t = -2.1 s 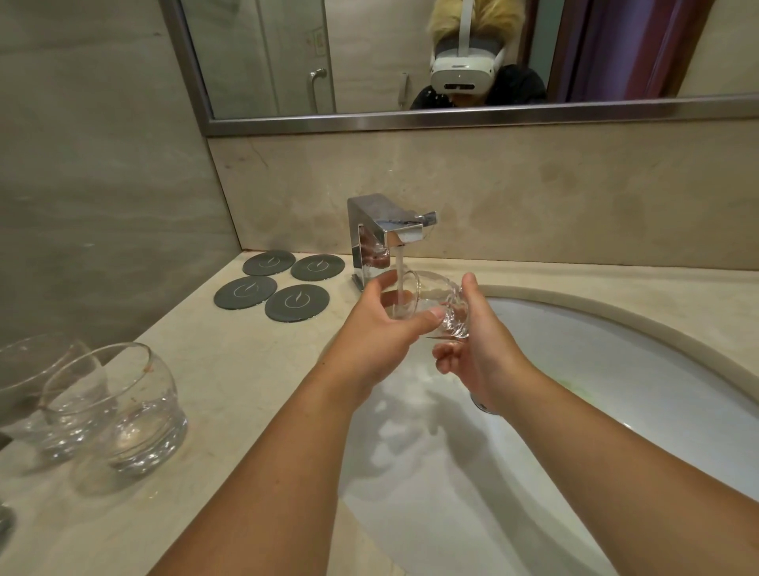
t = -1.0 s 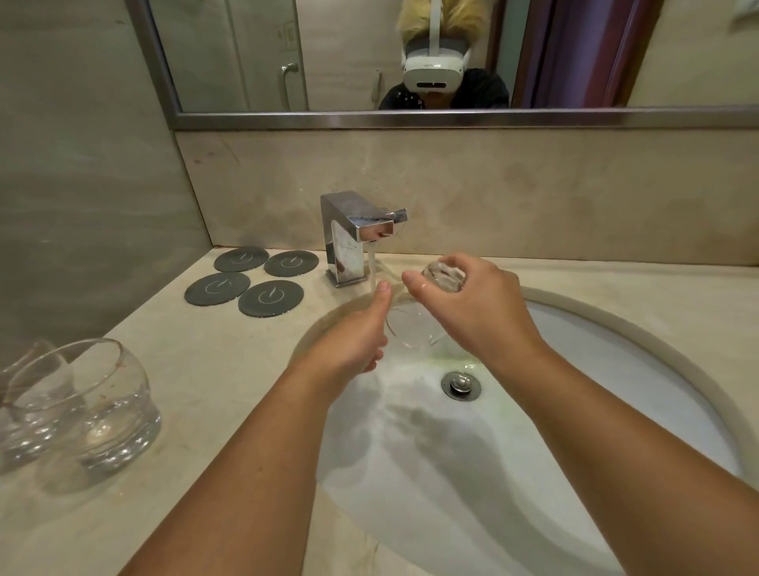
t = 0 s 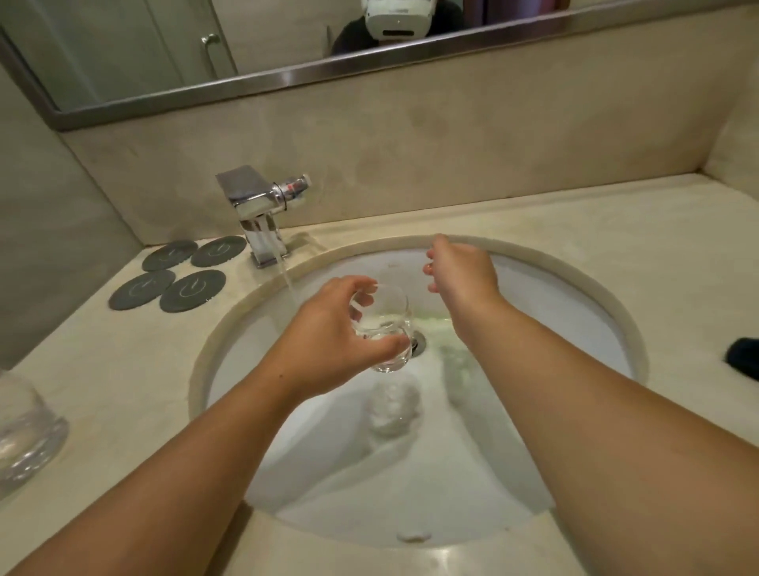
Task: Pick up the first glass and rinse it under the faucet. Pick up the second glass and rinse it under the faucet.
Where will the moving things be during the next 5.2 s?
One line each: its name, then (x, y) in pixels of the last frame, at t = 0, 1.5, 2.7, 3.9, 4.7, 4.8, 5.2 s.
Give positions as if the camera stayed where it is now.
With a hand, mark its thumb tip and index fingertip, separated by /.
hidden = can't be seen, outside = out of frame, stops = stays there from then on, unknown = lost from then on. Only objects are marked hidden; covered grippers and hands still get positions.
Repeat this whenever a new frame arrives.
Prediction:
clear drinking glass: (384, 328) (417, 354) stops
clear drinking glass: (17, 433) (17, 433) (96, 337) (291, 272) (284, 268) (285, 268) (294, 269)
left hand: (406, 339)/(378, 281) (300, 365)/(287, 295) (75, 384)/(30, 274) (279, 298)/(265, 273) (278, 270)/(256, 263) (261, 264)/(254, 263) (268, 267)/(247, 253)
right hand: (437, 242)/(423, 263) (291, 274)/(302, 264) (144, 377)/(159, 322) (244, 283)/(287, 251) (293, 237)/(280, 270) (298, 247)/(285, 270) (297, 248)/(299, 251)

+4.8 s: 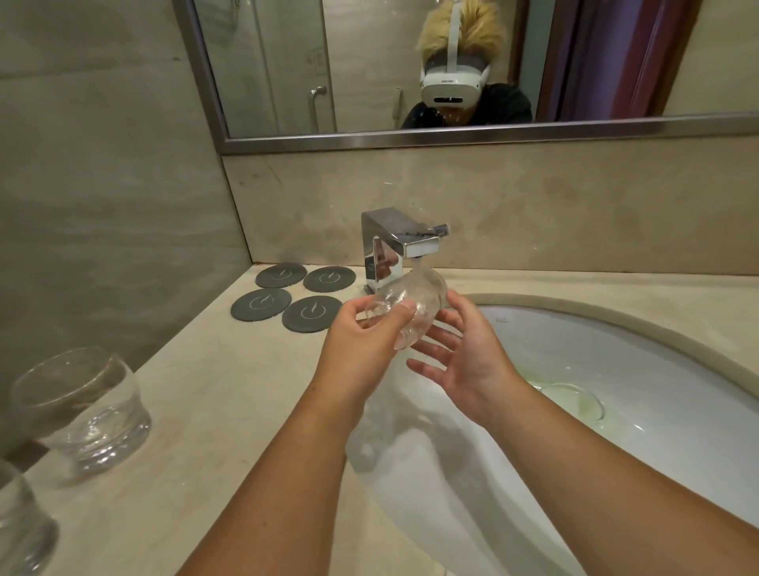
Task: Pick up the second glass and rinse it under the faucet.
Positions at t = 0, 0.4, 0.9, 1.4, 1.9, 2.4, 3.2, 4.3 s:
clear drinking glass: (408, 306) (418, 309) (438, 302) (431, 308) (428, 312) (425, 303) (422, 309) (429, 308)
left hand: (421, 303)/(391, 299) (435, 308)/(384, 288) (459, 302)/(401, 281) (457, 303)/(397, 274) (441, 281)/(401, 288) (442, 314)/(403, 282) (431, 309)/(412, 275) (430, 286)/(411, 273)
right hand: (440, 290)/(415, 309) (438, 291)/(432, 294) (464, 275)/(465, 296) (459, 272)/(436, 304) (440, 296)/(435, 301) (450, 281)/(427, 302) (442, 282)/(441, 280) (450, 285)/(452, 271)

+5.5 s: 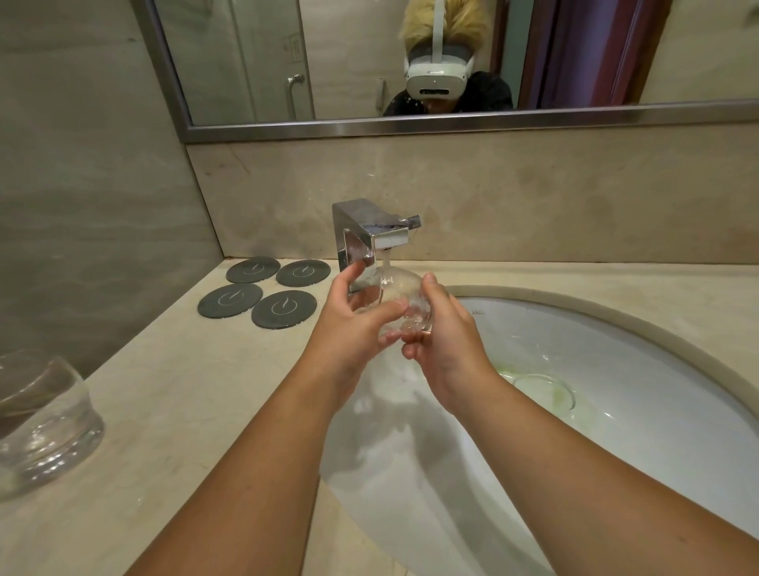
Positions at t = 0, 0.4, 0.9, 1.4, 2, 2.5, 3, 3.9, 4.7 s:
left hand: (406, 303)/(372, 260) (396, 275)/(371, 275) (400, 284)/(366, 263) (407, 289)/(371, 268) (400, 285)/(369, 274) (392, 278)/(377, 281) (394, 294)/(371, 273) (398, 278)/(373, 279) (412, 281)/(370, 279)
right hand: (423, 276)/(404, 289) (407, 284)/(416, 273) (406, 279)/(408, 282) (413, 273)/(397, 291) (414, 276)/(407, 287) (417, 282)/(413, 291) (419, 282)/(409, 296) (430, 278)/(413, 294) (430, 278)/(420, 294)

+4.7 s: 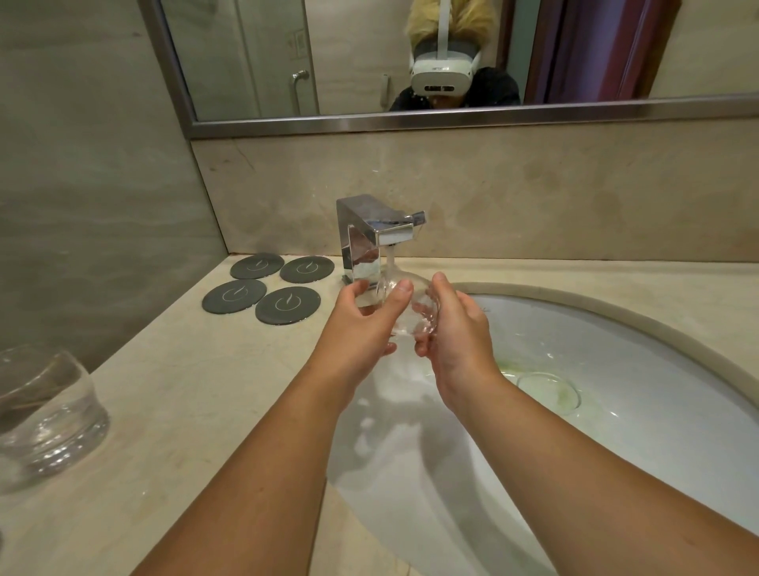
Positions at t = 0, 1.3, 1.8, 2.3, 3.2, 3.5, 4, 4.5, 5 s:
clear drinking glass: (406, 304) (421, 297) (414, 298) (420, 298) (418, 299) (417, 297) (414, 301) (408, 302) (407, 296)
left hand: (417, 277)/(374, 275) (441, 303)/(393, 259) (426, 287)/(379, 271) (447, 299)/(390, 266) (446, 288)/(390, 272) (436, 296)/(388, 270) (439, 284)/(391, 273) (428, 304)/(391, 266) (418, 293)/(382, 271)
right hand: (435, 275)/(424, 291) (456, 269)/(428, 294) (441, 275)/(425, 290) (445, 281)/(432, 296) (442, 277)/(431, 290) (445, 266)/(423, 287) (446, 275)/(436, 287) (442, 272)/(432, 283) (444, 264)/(431, 281)

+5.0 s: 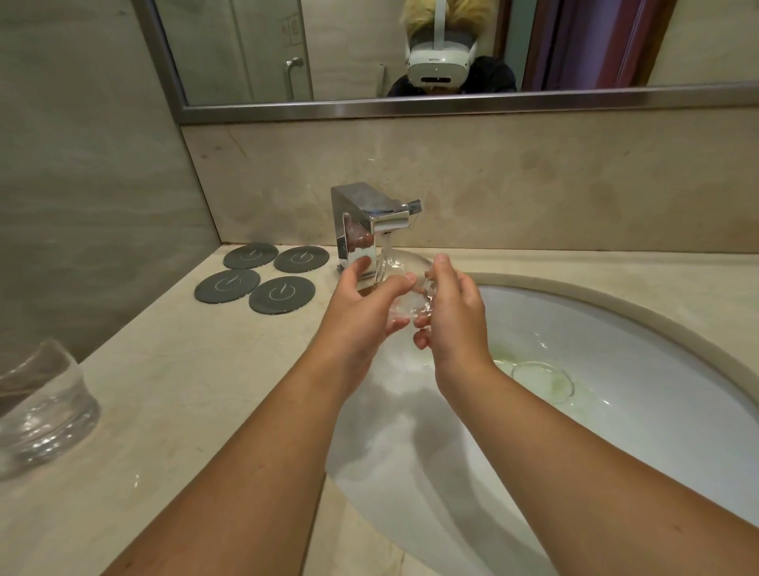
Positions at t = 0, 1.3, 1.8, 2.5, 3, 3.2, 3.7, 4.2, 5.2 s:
left hand: (414, 282)/(377, 260) (429, 257)/(383, 265) (410, 287)/(380, 256) (427, 291)/(384, 247) (436, 279)/(382, 251) (437, 287)/(382, 241) (428, 270)/(374, 258) (430, 292)/(380, 248) (427, 265)/(379, 261)
right hand: (439, 253)/(426, 271) (444, 269)/(433, 278) (439, 263)/(429, 274) (440, 268)/(426, 283) (441, 262)/(436, 273) (446, 261)/(425, 283) (441, 266)/(435, 275) (437, 267)/(418, 286) (437, 266)/(426, 280)

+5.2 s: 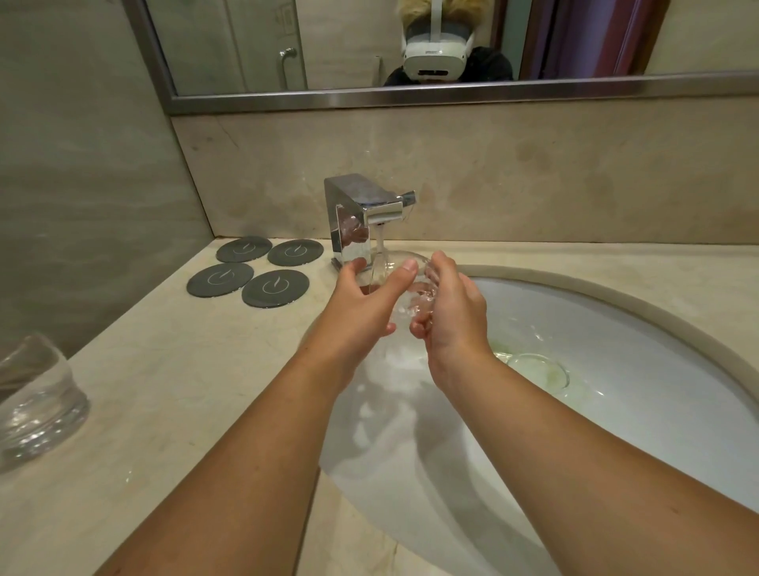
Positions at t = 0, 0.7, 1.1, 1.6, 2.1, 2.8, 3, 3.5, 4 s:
left hand: (421, 256)/(373, 254) (428, 271)/(372, 252) (384, 257)/(404, 273) (400, 266)/(367, 252) (410, 248)/(377, 260) (422, 257)/(373, 251) (420, 267)/(373, 250) (427, 265)/(373, 250) (425, 285)/(376, 240)
right hand: (432, 258)/(421, 272) (436, 252)/(431, 271) (421, 238)/(429, 252) (436, 250)/(417, 282) (433, 262)/(423, 272) (436, 257)/(426, 271) (435, 250)/(419, 270) (437, 259)/(422, 275) (435, 264)/(414, 285)

